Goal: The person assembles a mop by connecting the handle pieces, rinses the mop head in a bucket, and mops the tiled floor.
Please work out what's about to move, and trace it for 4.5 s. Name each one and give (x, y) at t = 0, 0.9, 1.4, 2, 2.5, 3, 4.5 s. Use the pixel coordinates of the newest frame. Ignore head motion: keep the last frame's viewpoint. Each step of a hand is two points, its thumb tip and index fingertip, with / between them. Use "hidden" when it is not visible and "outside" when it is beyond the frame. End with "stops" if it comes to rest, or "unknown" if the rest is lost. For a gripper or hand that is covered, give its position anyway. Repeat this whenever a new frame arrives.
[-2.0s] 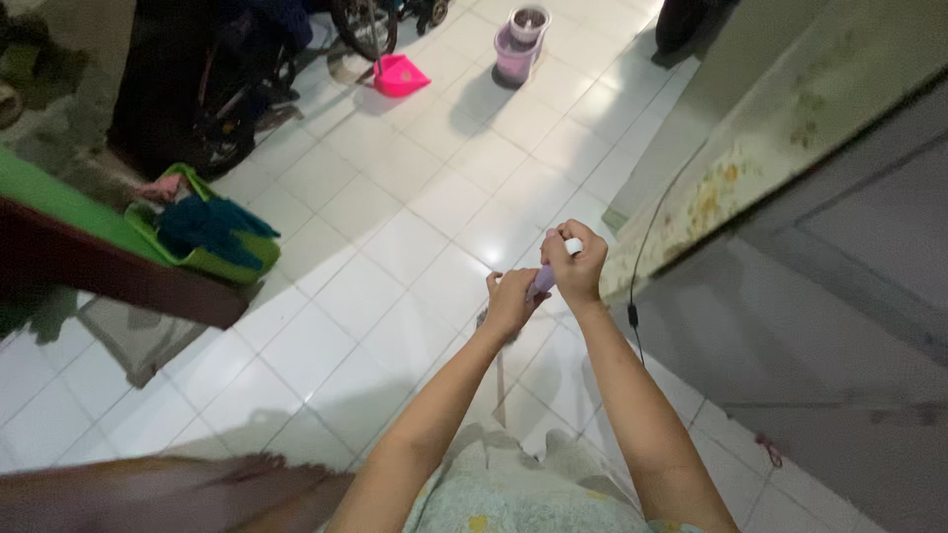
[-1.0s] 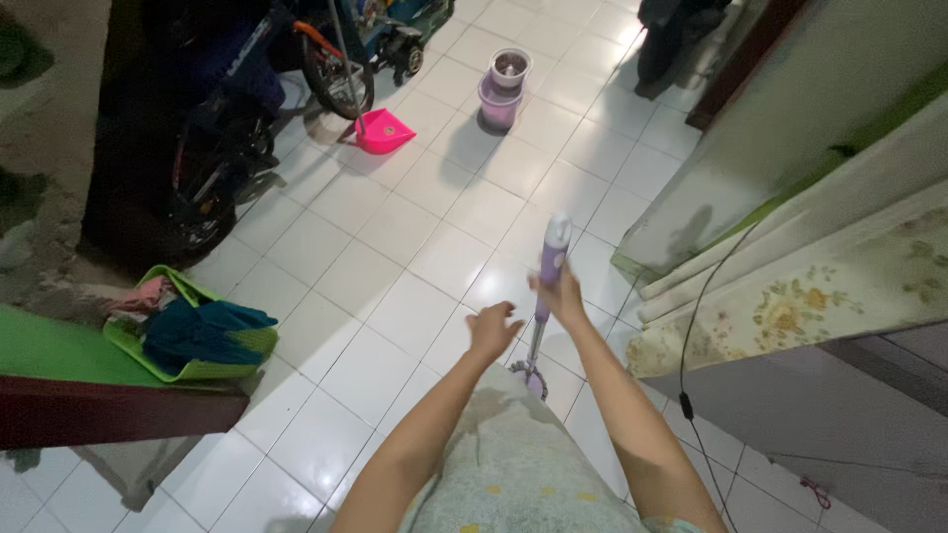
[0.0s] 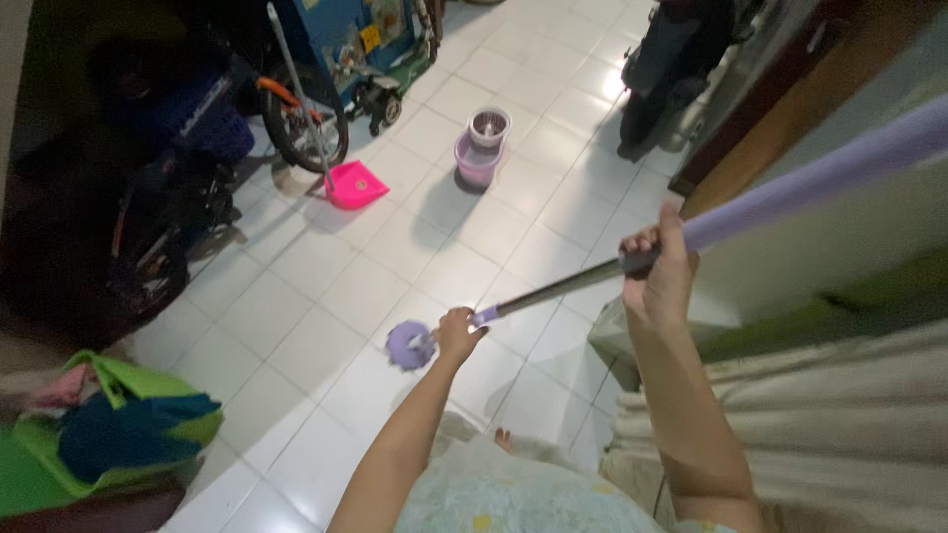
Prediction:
purple spin mop: (541, 293) (524, 139) (540, 76) outside outside outside (495, 22)
left hand: (489, 332)/(474, 310) (496, 170)/(484, 175) (502, 121)/(488, 112) (448, 44)/(442, 47) (427, 35)/(423, 36) (453, 7)/(450, 11) (511, 12)/(491, 13)
right hand: (672, 202)/(668, 228) (540, 85)/(545, 109) (565, 5)/(567, 24) outside outside/(485, 4) outside (493, 27)/(489, 22)

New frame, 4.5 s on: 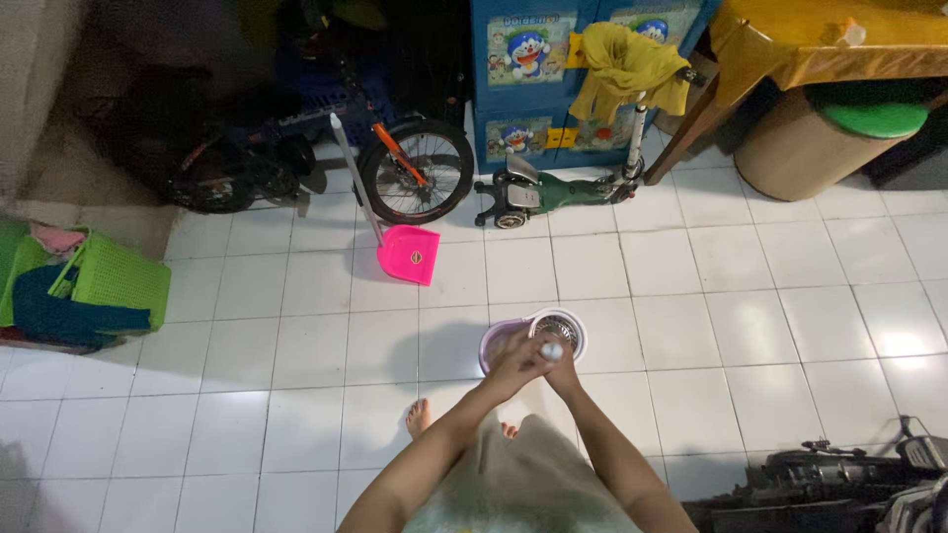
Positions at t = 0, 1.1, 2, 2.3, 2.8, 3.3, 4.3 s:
purple spin mop: (532, 349) (550, 329) (540, 359) (550, 338) (556, 338) (546, 335) (546, 331)
left hand: (549, 368)/(539, 335) (591, 310)/(597, 298) (553, 359)/(546, 343) (496, 322)/(489, 319) (600, 318)/(606, 315) (577, 336)/(580, 332) (490, 325)/(480, 321)
right hand: (528, 349)/(534, 337) (555, 302)/(554, 298) (536, 368)/(535, 361) (573, 310)/(579, 314) (564, 322)/(563, 317) (546, 336)/(551, 331) (552, 300)/(561, 307)

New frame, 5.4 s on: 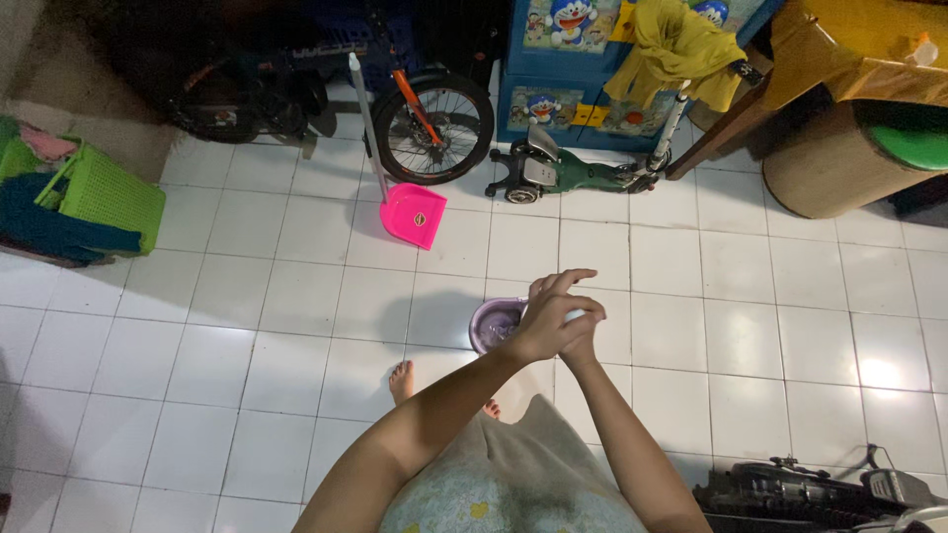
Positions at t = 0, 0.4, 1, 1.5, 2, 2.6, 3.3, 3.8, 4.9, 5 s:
purple spin mop: (544, 321) (529, 330) (525, 340) (540, 310) (563, 320) (616, 322) (638, 313) (649, 330) (601, 334) (609, 332)
left hand: (596, 322)/(599, 316) (562, 335)/(567, 327) (522, 346)/(513, 334) (556, 329)/(540, 310) (547, 323)/(543, 295) (481, 311)/(477, 302) (495, 326)/(493, 317) (502, 325)/(500, 319) (522, 330)/(521, 320) (530, 329)/(528, 323)
right hand: (548, 317)/(562, 297) (528, 332)/(541, 307) (523, 342)/(526, 334) (567, 336)/(580, 303) (532, 324)/(536, 320) (634, 305)/(639, 306) (642, 302)/(646, 303) (722, 291)/(743, 303) (602, 328)/(608, 329) (609, 326)/(615, 327)

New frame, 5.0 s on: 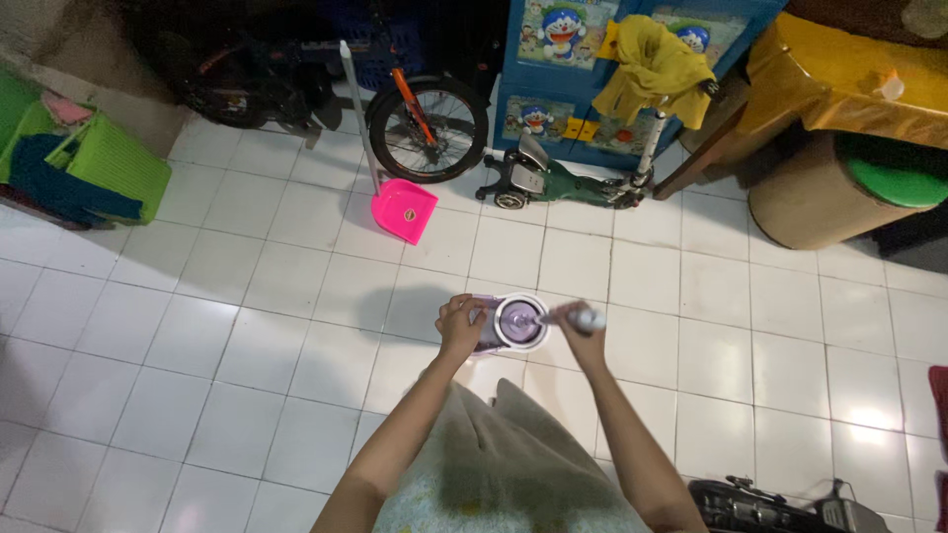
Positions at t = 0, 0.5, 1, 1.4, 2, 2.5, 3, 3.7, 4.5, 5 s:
purple spin mop: (554, 318) (576, 314) (554, 314) (582, 297) (555, 316) (571, 284) (549, 311) (521, 323) (530, 286) (520, 299)
left hand: (486, 314)/(485, 308) (500, 315)/(501, 309) (493, 312)/(493, 304) (498, 308)/(500, 301) (496, 306)/(498, 299) (500, 304)/(502, 299) (477, 299)/(481, 292) (514, 291)/(516, 286) (468, 262)/(470, 261) (451, 255)/(454, 253)
right hand: (555, 312)/(561, 314) (581, 294)/(588, 291) (550, 312)/(559, 305) (602, 287)/(619, 273) (558, 319)/(559, 313) (578, 286)/(586, 272) (550, 312)/(562, 304) (516, 330)/(524, 320) (542, 285)/(557, 287) (513, 297)/(520, 295)

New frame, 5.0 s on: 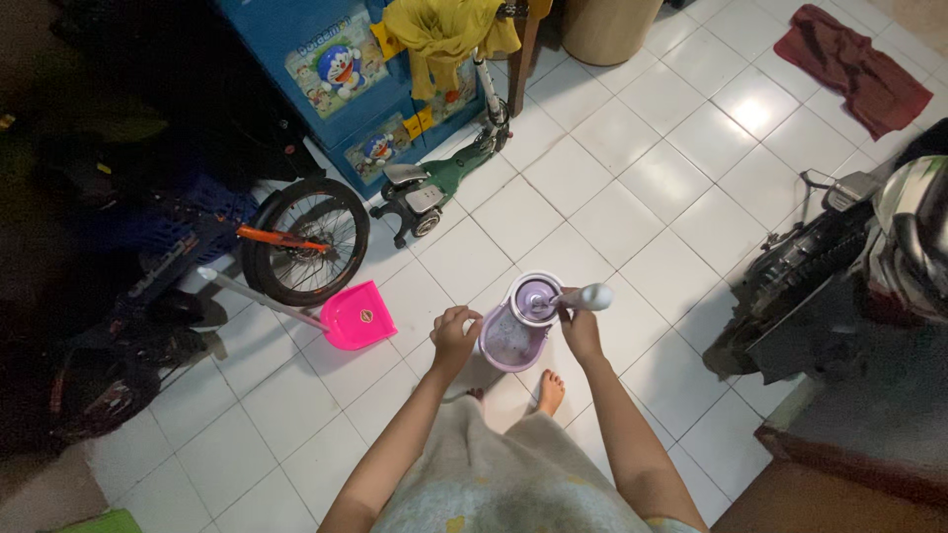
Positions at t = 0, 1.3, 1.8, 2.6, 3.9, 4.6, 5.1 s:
purple spin mop: (564, 299) (646, 270) (589, 294) (543, 299) (554, 332) (532, 297) (522, 288)
left hand: (480, 325)/(479, 320) (486, 323)/(484, 318) (470, 325)/(468, 321) (490, 305)/(487, 300) (502, 313)/(504, 308) (481, 298)/(480, 294) (459, 305)/(455, 301)
right hand: (559, 303)/(561, 296) (732, 227)/(735, 227) (609, 273)/(617, 269) (535, 290)/(541, 295) (602, 321)/(604, 331) (548, 271)/(551, 275) (531, 257)/(534, 262)

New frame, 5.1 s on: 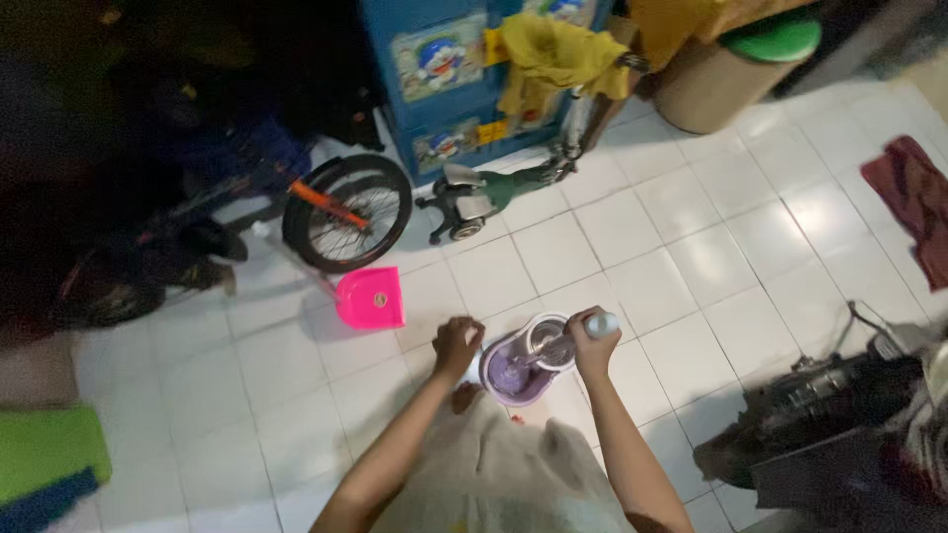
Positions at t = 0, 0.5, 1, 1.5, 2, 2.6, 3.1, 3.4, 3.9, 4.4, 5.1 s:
purple spin mop: (555, 345) (506, 318) (495, 284) (504, 267) (552, 231) (536, 213) (534, 207) (523, 232) (524, 244) (506, 258) (499, 284)
purple mop bucket with steel spinner: (529, 360) (512, 343) (496, 304) stops
left hand: (483, 334)/(480, 328) (421, 319)/(417, 316) (424, 320)/(423, 319) (435, 316)/(433, 311) (480, 309)/(476, 302) (559, 184)/(544, 155) (438, 293)/(438, 290) (425, 317)/(425, 312) (427, 314)/(426, 312) (417, 329)/(413, 326) (426, 338)/(425, 334)
right hand: (575, 317)/(577, 323) (515, 289)/(517, 293) (505, 267)/(507, 269) (502, 247)/(506, 249) (549, 197)/(547, 176) (529, 188)/(531, 172) (550, 121)/(556, 122) (539, 169)/(540, 165) (542, 197)/(547, 192) (512, 228)/(516, 228) (504, 279)/(504, 276)

